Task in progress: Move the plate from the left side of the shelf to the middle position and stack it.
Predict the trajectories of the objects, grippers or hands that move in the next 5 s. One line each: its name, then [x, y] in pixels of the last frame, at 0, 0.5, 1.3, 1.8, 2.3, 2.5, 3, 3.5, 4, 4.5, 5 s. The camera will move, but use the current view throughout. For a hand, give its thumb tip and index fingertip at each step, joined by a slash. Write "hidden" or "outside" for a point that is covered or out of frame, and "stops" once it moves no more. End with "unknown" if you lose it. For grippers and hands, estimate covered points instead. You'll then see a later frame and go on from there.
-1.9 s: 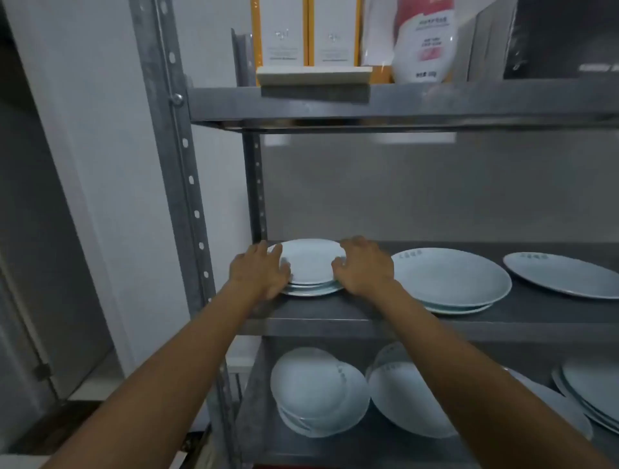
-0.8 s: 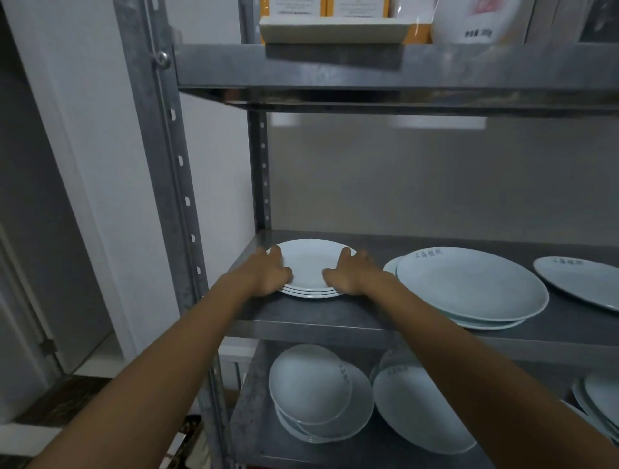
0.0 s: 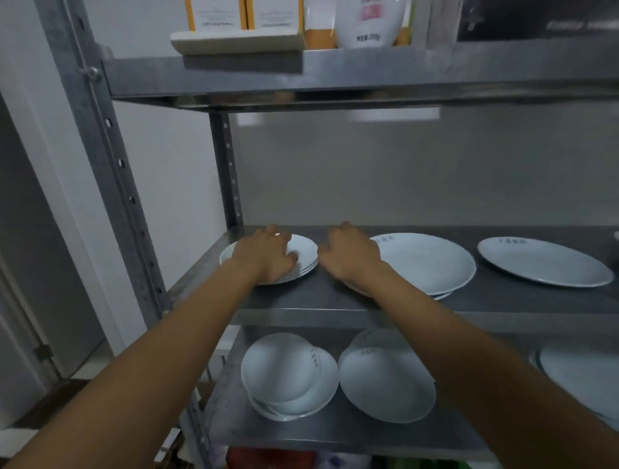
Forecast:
pair of large white plates: [418, 264] [407, 266] [389, 269] [392, 270] [414, 265] stops
small white plate: [544, 262] [544, 262] [544, 262] [544, 262] [544, 262] [544, 262] [544, 262] [544, 262] [535, 258] [563, 259] [553, 249]
left hand: [295, 250]/[287, 234] [385, 265]/[371, 250] [354, 268]/[343, 256] [348, 268]/[341, 260] [371, 263]/[365, 260] [374, 261]/[364, 255] [490, 278]/[460, 239] [611, 353]/[574, 286] [534, 341]/[542, 301] [543, 339]/[544, 302] [545, 353]/[530, 309]
right hand: [324, 242]/[331, 239] [468, 244]/[474, 240] [452, 272]/[448, 267] [453, 271]/[452, 269] [479, 266]/[476, 268] [473, 266]/[472, 268] [525, 264]/[531, 252] outside [598, 288]/[561, 269] outside/[600, 272] outside/[618, 300]

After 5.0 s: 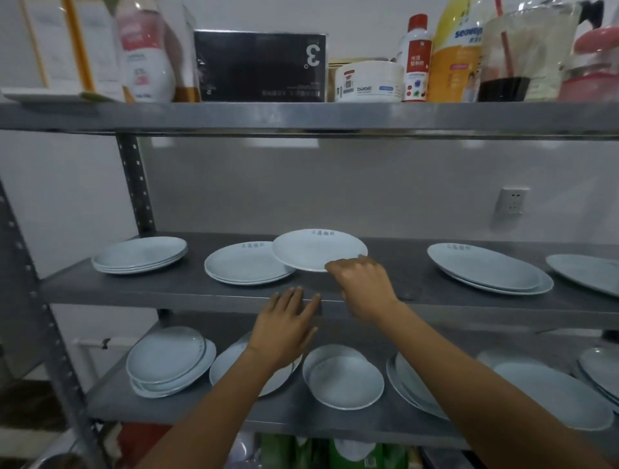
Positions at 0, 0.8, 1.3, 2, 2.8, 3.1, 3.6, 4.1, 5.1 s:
small white plate: [319, 250] [154, 241] [157, 250] [148, 250] stops
pair of large white plates: [488, 269] [488, 269] [488, 269] [488, 269] [488, 269] [488, 269] [488, 269] [493, 270] [431, 263]
left hand: [312, 330]/[311, 297] [107, 319]/[117, 284] [109, 317]/[120, 284] [208, 335]/[219, 303] [436, 331]/[420, 275] [464, 310]/[450, 259] [492, 274]/[457, 241] [482, 273]/[455, 257] [413, 271]/[396, 275]
right hand: [361, 300]/[343, 286] [150, 268]/[139, 265] [138, 273]/[136, 272] [199, 281]/[227, 257] [474, 322]/[483, 296] [513, 315]/[526, 290] [524, 265]/[526, 250] [519, 274]/[514, 266] [460, 273]/[470, 281]

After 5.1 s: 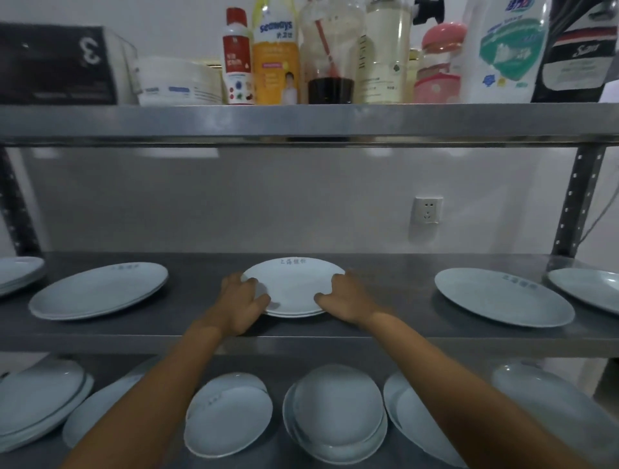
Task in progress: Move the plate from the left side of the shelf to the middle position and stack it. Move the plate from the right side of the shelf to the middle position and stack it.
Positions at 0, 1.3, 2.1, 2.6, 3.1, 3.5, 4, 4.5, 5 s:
pair of large white plates: [294, 285] [93, 274] [104, 279] stops
left hand: [265, 296]/[259, 299] [40, 279]/[59, 284] [52, 292]/[65, 281] [61, 291]/[76, 273] [127, 283]/[141, 249] [229, 348]/[251, 288] [495, 457]/[485, 338] outside outside
right hand: [317, 297]/[330, 306] [103, 280]/[126, 287] [99, 279]/[142, 274] [97, 275]/[131, 262] [157, 285]/[196, 259] [245, 341]/[294, 304] outside/[614, 411] outside outside

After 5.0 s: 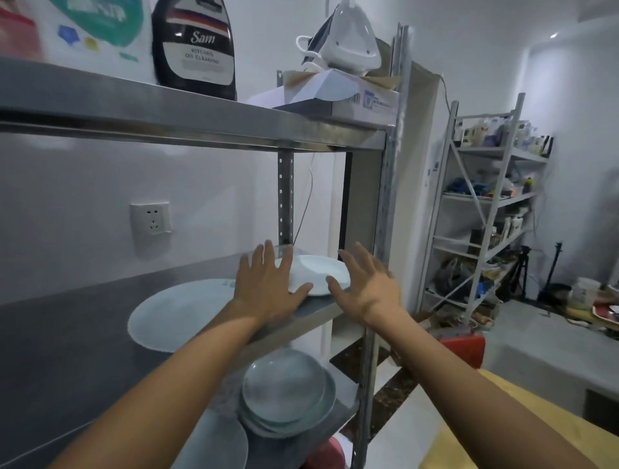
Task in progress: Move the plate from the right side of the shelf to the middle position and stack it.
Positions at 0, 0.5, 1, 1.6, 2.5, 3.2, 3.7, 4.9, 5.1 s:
large glossy white plate: [313, 275] [312, 275] [311, 273] [214, 275] [187, 309] stops
left hand: [312, 282]/[291, 243] [304, 269]/[274, 249] [307, 279]/[284, 276] [208, 279]/[180, 273] [200, 309]/[167, 280] outside unknown
right hand: [328, 274]/[342, 247] [328, 263]/[336, 246] [323, 273]/[337, 268] [234, 275]/[246, 263] [213, 300]/[214, 268] outside unknown

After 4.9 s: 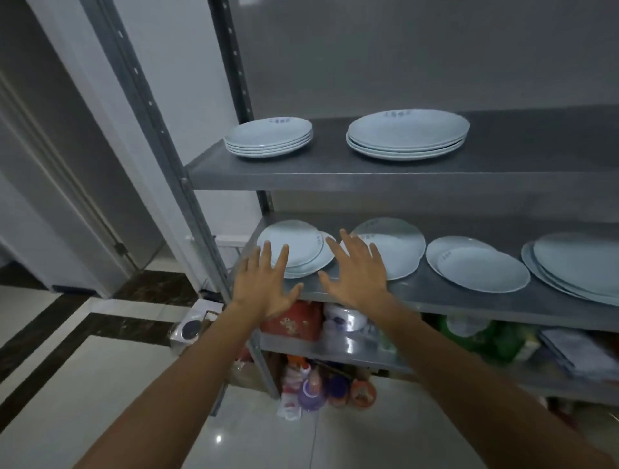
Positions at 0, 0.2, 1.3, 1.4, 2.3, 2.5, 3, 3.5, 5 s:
left hand: [301, 281]/[284, 241] [291, 270]/[277, 239] [286, 254]/[287, 236] [289, 255]/[291, 237] [282, 253]/[279, 238] [277, 255]/[274, 240] [278, 250]/[277, 232] [338, 259]/[336, 232] [371, 256]/[359, 246]
right hand: [320, 269]/[330, 233] [315, 259]/[325, 230] [303, 258]/[316, 241] [306, 259]/[319, 243] [309, 259]/[317, 245] [304, 261]/[314, 248] [291, 250]/[308, 234] [354, 258]/[373, 242] [403, 254]/[418, 237]

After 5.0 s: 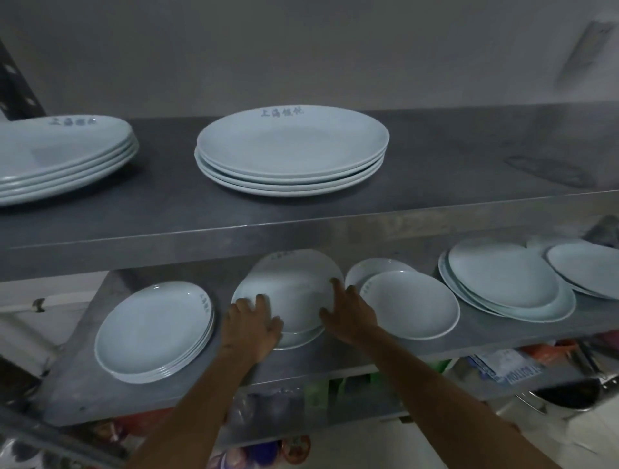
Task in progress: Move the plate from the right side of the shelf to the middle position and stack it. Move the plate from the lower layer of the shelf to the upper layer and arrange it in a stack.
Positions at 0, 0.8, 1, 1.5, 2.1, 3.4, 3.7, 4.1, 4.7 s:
pair of small white plates: [404, 300] [404, 300] [404, 300] [404, 300] [404, 300] [395, 294] [383, 301] [237, 396] [112, 376]
left hand: [278, 315]/[260, 300] [253, 331]/[243, 312] [284, 320]/[266, 282] [421, 356]/[392, 291] [424, 357]/[384, 325] [389, 315]/[372, 300] [373, 333]/[354, 308] [217, 447]/[184, 400] [81, 415]/[72, 372]
right hand: [320, 305]/[335, 275] [322, 319]/[332, 297] [336, 315]/[349, 296] [445, 342]/[467, 293] [450, 319]/[449, 291] [431, 305]/[421, 275] [423, 309]/[408, 272] [303, 396]/[283, 332] [170, 386]/[172, 332]

